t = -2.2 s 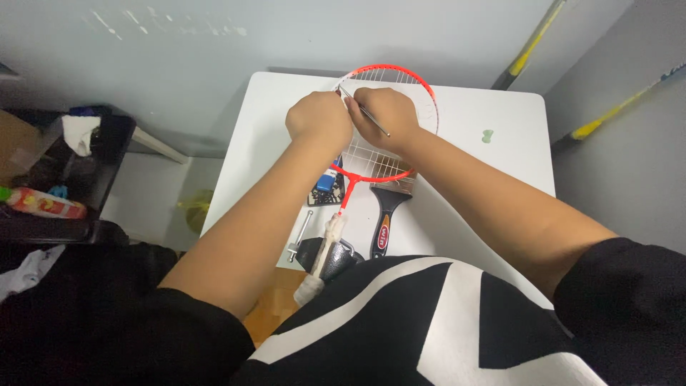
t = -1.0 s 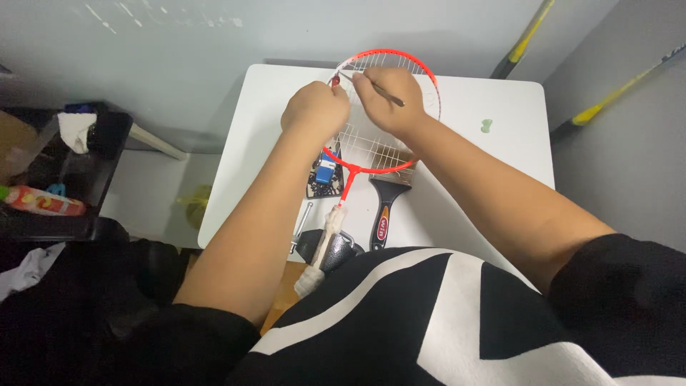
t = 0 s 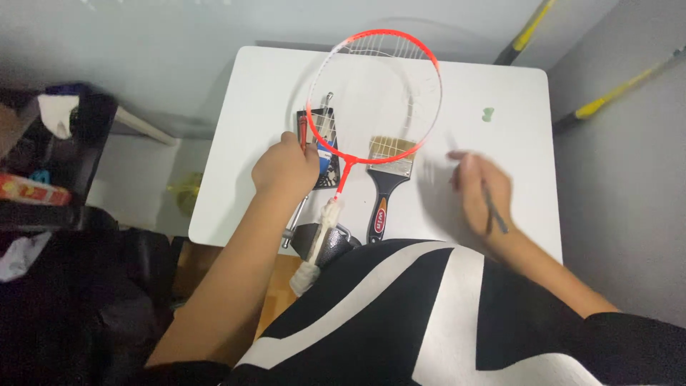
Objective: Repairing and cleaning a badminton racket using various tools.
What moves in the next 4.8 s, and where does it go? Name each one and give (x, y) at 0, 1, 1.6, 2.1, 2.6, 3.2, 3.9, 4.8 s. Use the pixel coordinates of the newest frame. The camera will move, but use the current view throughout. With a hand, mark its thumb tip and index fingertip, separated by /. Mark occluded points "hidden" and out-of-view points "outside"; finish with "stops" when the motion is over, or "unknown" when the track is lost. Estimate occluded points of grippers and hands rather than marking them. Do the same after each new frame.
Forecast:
red and white badminton racket: (341, 184) (341, 184) (341, 184) (341, 184) (341, 184) (341, 184) (347, 163) (339, 166)
black-handled paintbrush: (386, 184) (385, 163) (402, 161) (482, 143) (554, 71) (545, 41) (457, 107) (305, 33)
thin metal pick tool: (485, 193) (432, 166) (379, 178) stops
left hand: (311, 147)/(291, 151) (390, 213)/(392, 198) (405, 203)/(407, 195) (445, 189)/(444, 174) (412, 218)/(405, 164) (404, 174)/(411, 154) (381, 188)/(313, 132) (351, 193)/(333, 183)
right hand: (468, 159)/(449, 162) (442, 189)/(429, 159) (421, 204)/(432, 156) (488, 146)/(491, 117) (561, 45)/(548, 75) (550, 26)/(541, 23) (436, 111)/(433, 107) (289, 18)/(295, 28)

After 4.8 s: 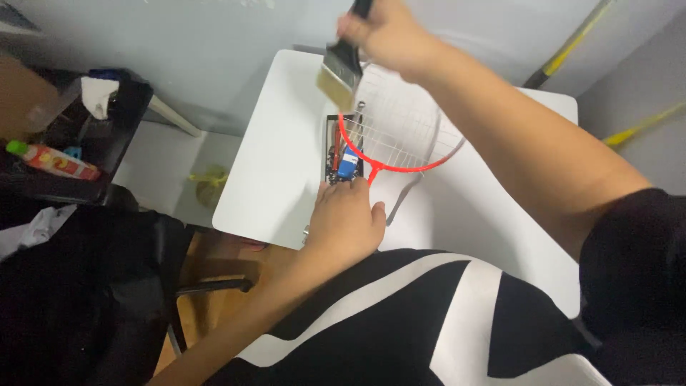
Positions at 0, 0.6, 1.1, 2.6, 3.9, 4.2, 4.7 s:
red and white badminton racket: (371, 180) (372, 186) (369, 181) (372, 185) (380, 185) (397, 199) (408, 240)
black-handled paintbrush: (347, 48) (388, 39) (380, 33) (454, 16) (533, 158) (544, 141) (581, 96)
left hand: (380, 207)/(361, 196) (380, 214)/(360, 200) (382, 213)/(360, 200) (376, 206)/(366, 201) (380, 201)/(372, 205) (396, 207)/(386, 212) (438, 261)/(436, 243)
right hand: (337, 34)/(340, 43) (380, 6)/(380, 21) (370, 18)/(374, 32) outside/(472, 2) (542, 118)/(509, 150) (569, 102)/(525, 134) (600, 64)/(578, 84)

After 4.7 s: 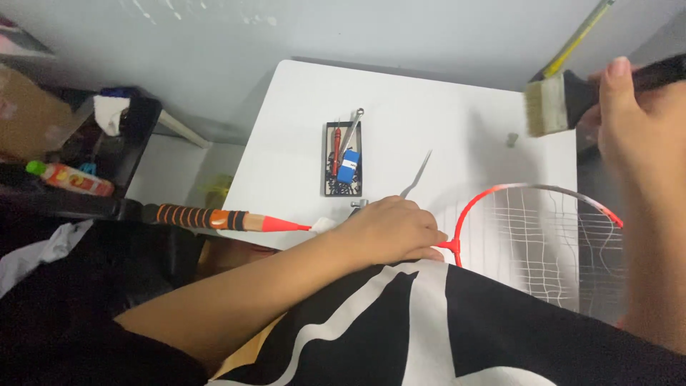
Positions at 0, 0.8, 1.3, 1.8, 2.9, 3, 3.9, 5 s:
red and white badminton racket: (413, 240) (433, 236) (443, 239) (443, 240) (453, 231) (452, 235) (454, 236) (460, 240)
black-handled paintbrush: (595, 94) (575, 115) (460, 125) (425, 112) (467, 120) (465, 131) (471, 142) (450, 113)
grey swivel bench vise: (359, 208) (402, 217) (435, 225) stops
left hand: (442, 262)/(441, 243) (472, 238)/(467, 235) (347, 96)/(333, 87) (345, 90)/(347, 88) (348, 87)/(348, 86) (349, 88)/(349, 87) (352, 87)/(352, 87) (361, 86)/(360, 86)
right hand: (615, 61)/(592, 81) (583, 88)/(574, 109) (484, 88)/(457, 119) (437, 88)/(424, 108) (477, 98)/(463, 116) (501, 102)/(472, 124) (494, 121)/(477, 136) (468, 81)/(453, 104)

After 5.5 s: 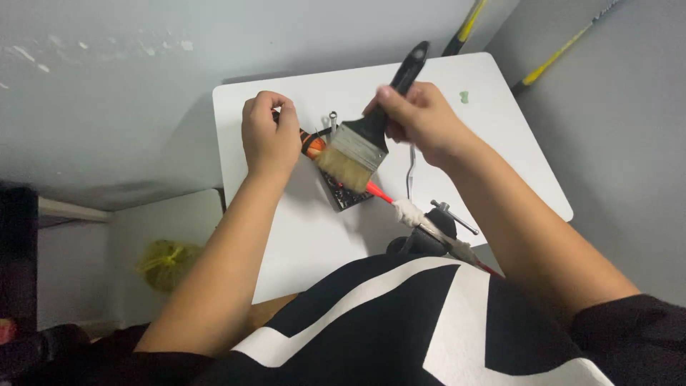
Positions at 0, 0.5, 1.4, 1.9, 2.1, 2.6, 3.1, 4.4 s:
black-handled paintbrush: (374, 123) (390, 148) (407, 133) (375, 113) (372, 134) (417, 146) (417, 147) (384, 86)
right hand: (381, 90)/(373, 116) (406, 109)/(392, 134) (431, 94)/(407, 115) (409, 78)/(388, 99) (393, 99)/(380, 126) (438, 113)/(419, 141) (426, 121)/(408, 148) (408, 60)/(386, 86)

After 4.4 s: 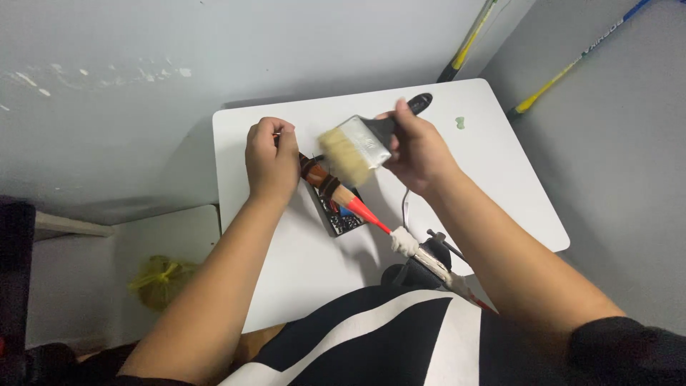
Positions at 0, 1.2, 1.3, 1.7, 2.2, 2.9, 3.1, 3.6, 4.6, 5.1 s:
red and white badminton racket: (429, 262) (423, 251) (423, 251) (425, 252) (425, 247) stops
black-handled paintbrush: (376, 132) (347, 146) (356, 161) (420, 194) (460, 198) (428, 214) stops
small silver wrench: (330, 161) (330, 161) (330, 161) (330, 161) (330, 161) (335, 170) (337, 173) (331, 173) (328, 171) (354, 174)
left hand: (289, 128)/(288, 130) (265, 120)/(268, 130) (264, 121)/(267, 130) (265, 121)/(266, 125) (267, 121)/(268, 125) (263, 121)/(264, 129) (259, 120)/(261, 127) (267, 114)/(270, 122) (265, 119)/(271, 128) (260, 120)/(258, 130)
right hand: (403, 99)/(382, 122) (377, 88)/(362, 117) (382, 105)/(373, 126) (439, 154)/(426, 170) (441, 165)/(458, 182) (338, 171)/(330, 163) (357, 160)/(358, 151) (348, 151)/(347, 147) (345, 160)/(346, 159) (373, 166)/(367, 159)

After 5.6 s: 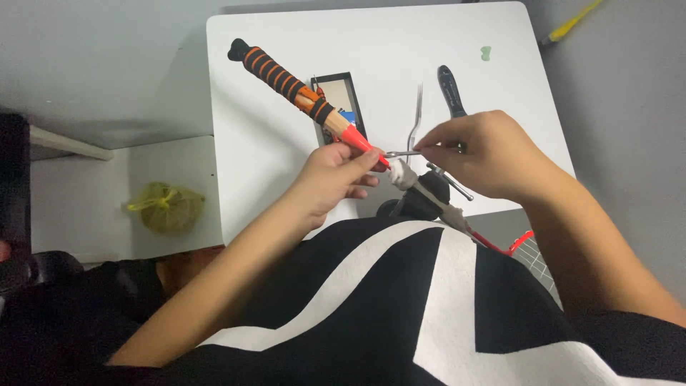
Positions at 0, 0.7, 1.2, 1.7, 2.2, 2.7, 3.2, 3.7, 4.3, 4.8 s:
small silver wrench: (409, 152) (400, 146) (396, 140) (396, 145) (396, 141) (406, 140) (396, 144) (392, 136) (392, 139) (400, 62)
left hand: (374, 152)/(380, 159) (373, 151)/(387, 150) (377, 156)/(386, 155) (373, 151)/(383, 161) (379, 159)/(384, 160) (377, 162)/(385, 163) (375, 162)/(388, 163) (376, 163)/(388, 160) (376, 161)/(384, 159) (359, 163)/(358, 158)
right hand: (428, 155)/(424, 148) (414, 137)/(410, 133) (409, 120)/(405, 118) (404, 141)/(400, 148) (416, 123)/(405, 130) (416, 144)/(420, 137) (411, 137)/(414, 135) (407, 124)/(406, 119) (397, 134)/(395, 136) (420, 83)/(407, 76)

